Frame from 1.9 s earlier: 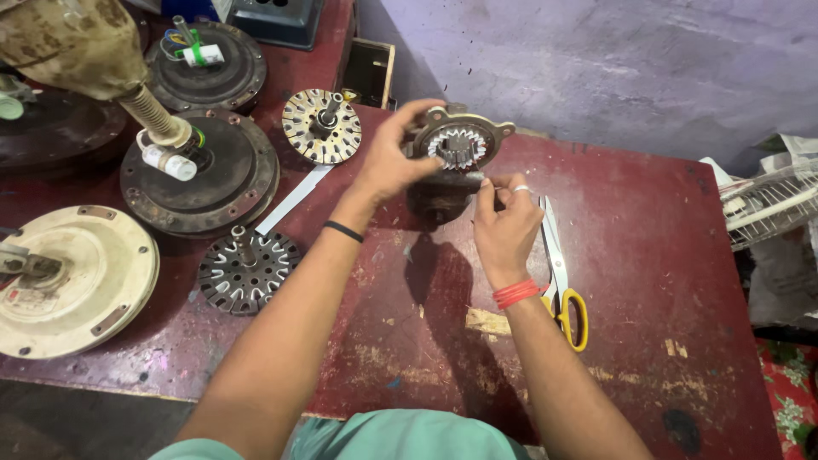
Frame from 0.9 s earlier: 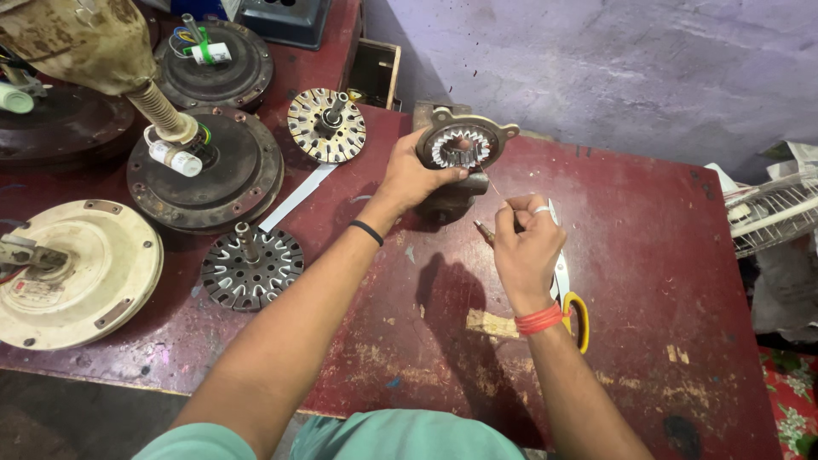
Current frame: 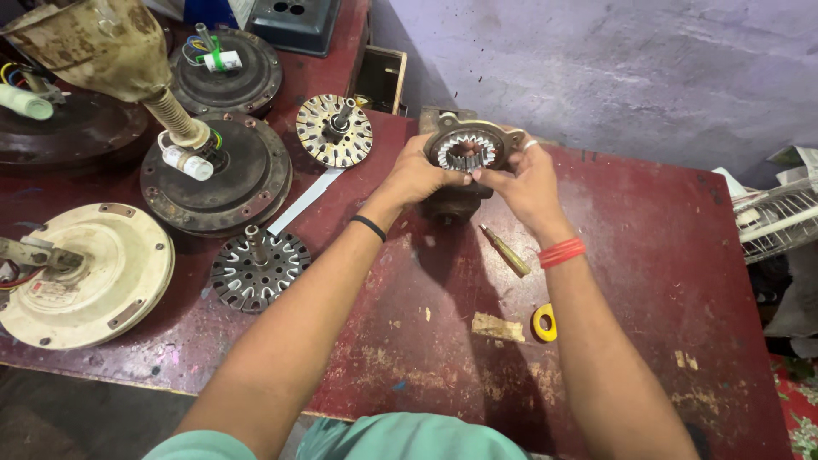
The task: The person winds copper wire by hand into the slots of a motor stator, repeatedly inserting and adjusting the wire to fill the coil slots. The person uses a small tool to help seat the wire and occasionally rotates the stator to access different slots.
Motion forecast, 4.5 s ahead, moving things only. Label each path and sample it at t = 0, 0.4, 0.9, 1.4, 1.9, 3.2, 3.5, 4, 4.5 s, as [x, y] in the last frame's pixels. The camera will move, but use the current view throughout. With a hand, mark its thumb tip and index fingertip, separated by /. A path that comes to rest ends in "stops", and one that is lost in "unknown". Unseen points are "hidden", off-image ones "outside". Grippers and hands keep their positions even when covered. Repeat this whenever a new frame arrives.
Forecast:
thin copper wire: hidden hidden hidden hidden hidden [478, 171] [477, 171] [479, 173] [483, 218]
right hand: [475, 174]/[490, 130] [482, 174]/[500, 138] [483, 171]/[508, 128] [481, 165]/[507, 137] [483, 171]/[508, 139] [483, 166]/[505, 151] [481, 164]/[506, 152] [483, 173]/[503, 157] [496, 234]/[496, 232]

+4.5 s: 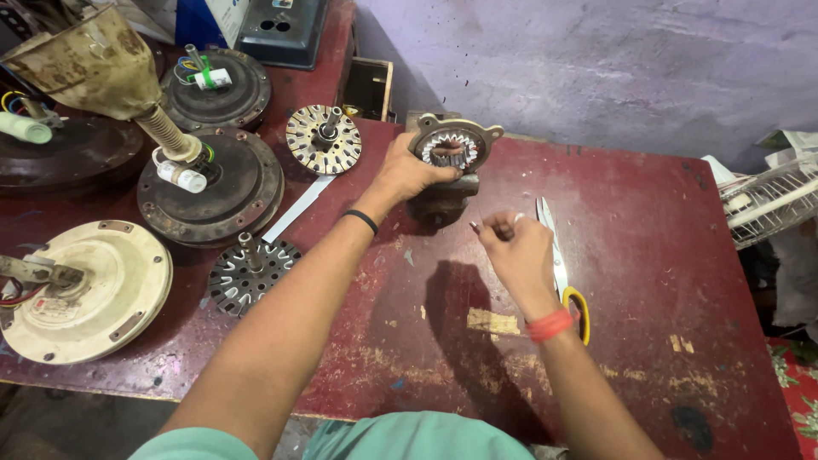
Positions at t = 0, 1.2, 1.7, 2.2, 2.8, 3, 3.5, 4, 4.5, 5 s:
thin copper wire: [472, 211] hidden [484, 201] [457, 163] [450, 145] [452, 147] [452, 170] [454, 169] [453, 171] [470, 175]
left hand: [455, 175]/[456, 148] [440, 203]/[460, 183] [470, 208]/[472, 195] [446, 173]/[441, 159] [427, 96]/[443, 127] [432, 98]/[451, 129] [429, 106]/[442, 126] [421, 113]/[433, 132] [422, 123]/[448, 144] [419, 125]/[447, 146]
right hand: [484, 226]/[485, 224] [452, 213]/[463, 211] [497, 208]/[499, 205] [470, 160]/[476, 160] [454, 151]/[464, 161] [458, 148]/[470, 162] [452, 175]/[457, 170] [453, 175]/[459, 176] [451, 183]/[463, 164] [472, 181]/[473, 190]

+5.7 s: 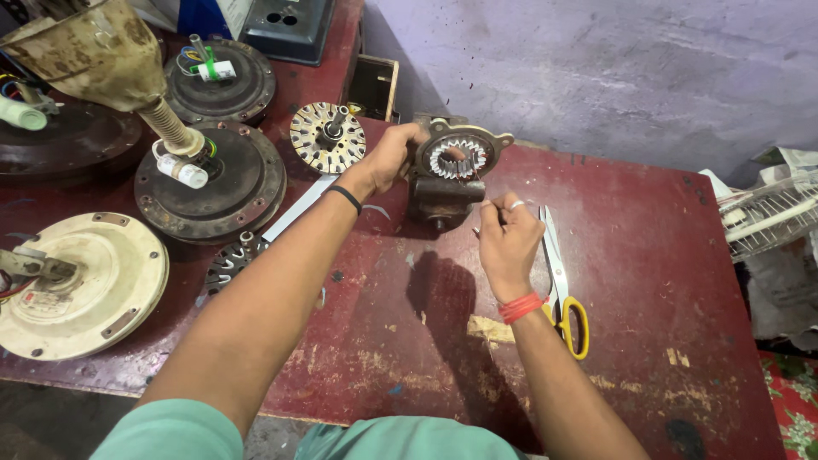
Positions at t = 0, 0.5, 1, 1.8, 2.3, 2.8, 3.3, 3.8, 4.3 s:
thin copper wire: [479, 192] [485, 199] [468, 181] [461, 173] [469, 176] [476, 184] [474, 189] hidden hidden
left hand: [420, 136]/[424, 151] [434, 193]/[452, 161] [454, 181]/[453, 158] [453, 178]/[457, 160] [458, 189]/[459, 163] [456, 184]/[461, 160] stops
right hand: [489, 201]/[486, 210] [499, 211]/[496, 223] [474, 186]/[484, 190] [466, 175]/[472, 170] [472, 173]/[478, 173] [484, 187]/[486, 189] [479, 195]/[481, 198] [472, 181]/[500, 142] [469, 180]/[486, 133]

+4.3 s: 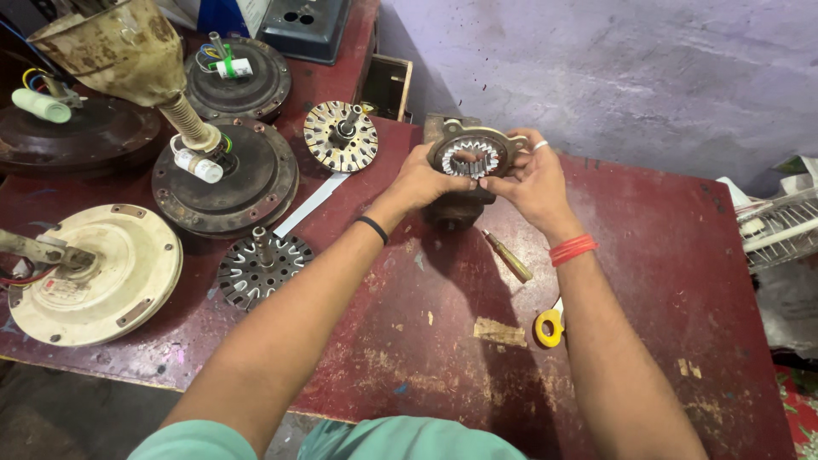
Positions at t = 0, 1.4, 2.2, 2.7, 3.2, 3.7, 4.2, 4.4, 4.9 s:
thin copper wire: hidden [489, 231] [480, 181] [489, 190] [486, 268] hidden hidden hidden hidden
right hand: [483, 183]/[503, 136] [500, 258]/[503, 249] [485, 176]/[504, 178] [497, 196]/[499, 191] [500, 322]/[496, 321] [498, 209]/[524, 160] [490, 186]/[483, 156] [489, 184]/[483, 154] [486, 181]/[487, 161]

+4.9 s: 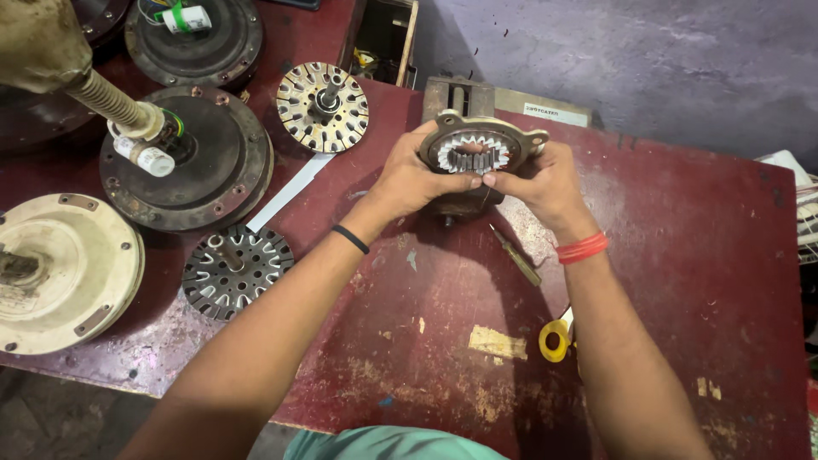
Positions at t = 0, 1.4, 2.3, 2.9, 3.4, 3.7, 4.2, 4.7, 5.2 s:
motor stator in metal housing: [474, 147] [469, 167] [469, 167] [463, 160] stops
thin copper wire: hidden hidden [480, 187] [472, 166] [457, 194] [448, 199] [462, 192] stops
left hand: [477, 184]/[477, 150] [457, 244]/[486, 225] [450, 204]/[455, 186] [448, 107]/[461, 150] [441, 110]/[459, 130] [440, 110]/[457, 131] [431, 110]/[443, 129] [419, 136]/[434, 144] [399, 131]/[431, 114]
right hand: [487, 180]/[489, 155] [457, 238]/[462, 233] [500, 183]/[507, 182] [475, 170]/[485, 178] [458, 200]/[466, 183] [446, 205]/[452, 184] [462, 202]/[469, 195] [469, 198]/[477, 193] [467, 194]/[479, 189]

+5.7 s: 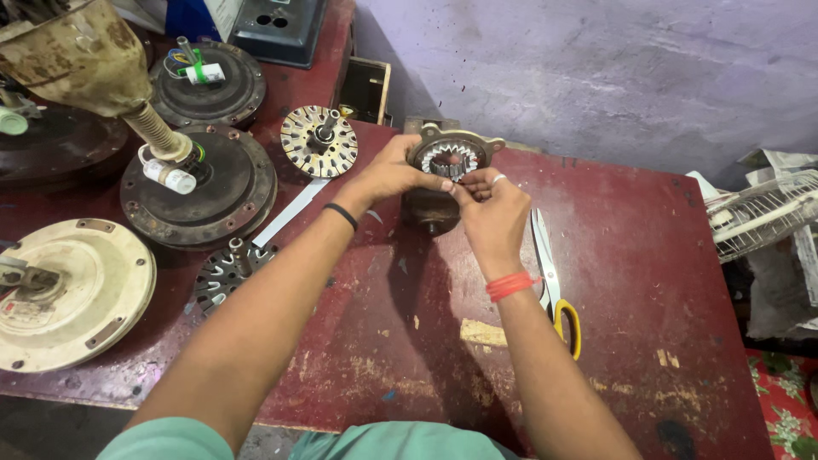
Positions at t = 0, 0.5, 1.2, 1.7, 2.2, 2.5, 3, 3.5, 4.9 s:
thin copper wire: [456, 183] [475, 195] [477, 209] [456, 181] [460, 180] [459, 178] [460, 178] hidden hidden
left hand: [448, 189]/[452, 161] [445, 183]/[453, 161] [446, 184]/[454, 165] [451, 186]/[453, 165] [443, 181]/[453, 163] [443, 176]/[454, 161] [444, 181]/[455, 164] [446, 180]/[454, 165] [417, 134]/[431, 159]
right hand: [455, 184]/[466, 179] [493, 203]/[493, 199] [493, 224]/[491, 221] [460, 182]/[474, 185] [464, 179]/[469, 181] [463, 179]/[468, 180] [464, 179]/[471, 180] [454, 180]/[484, 151] [457, 182]/[466, 155]

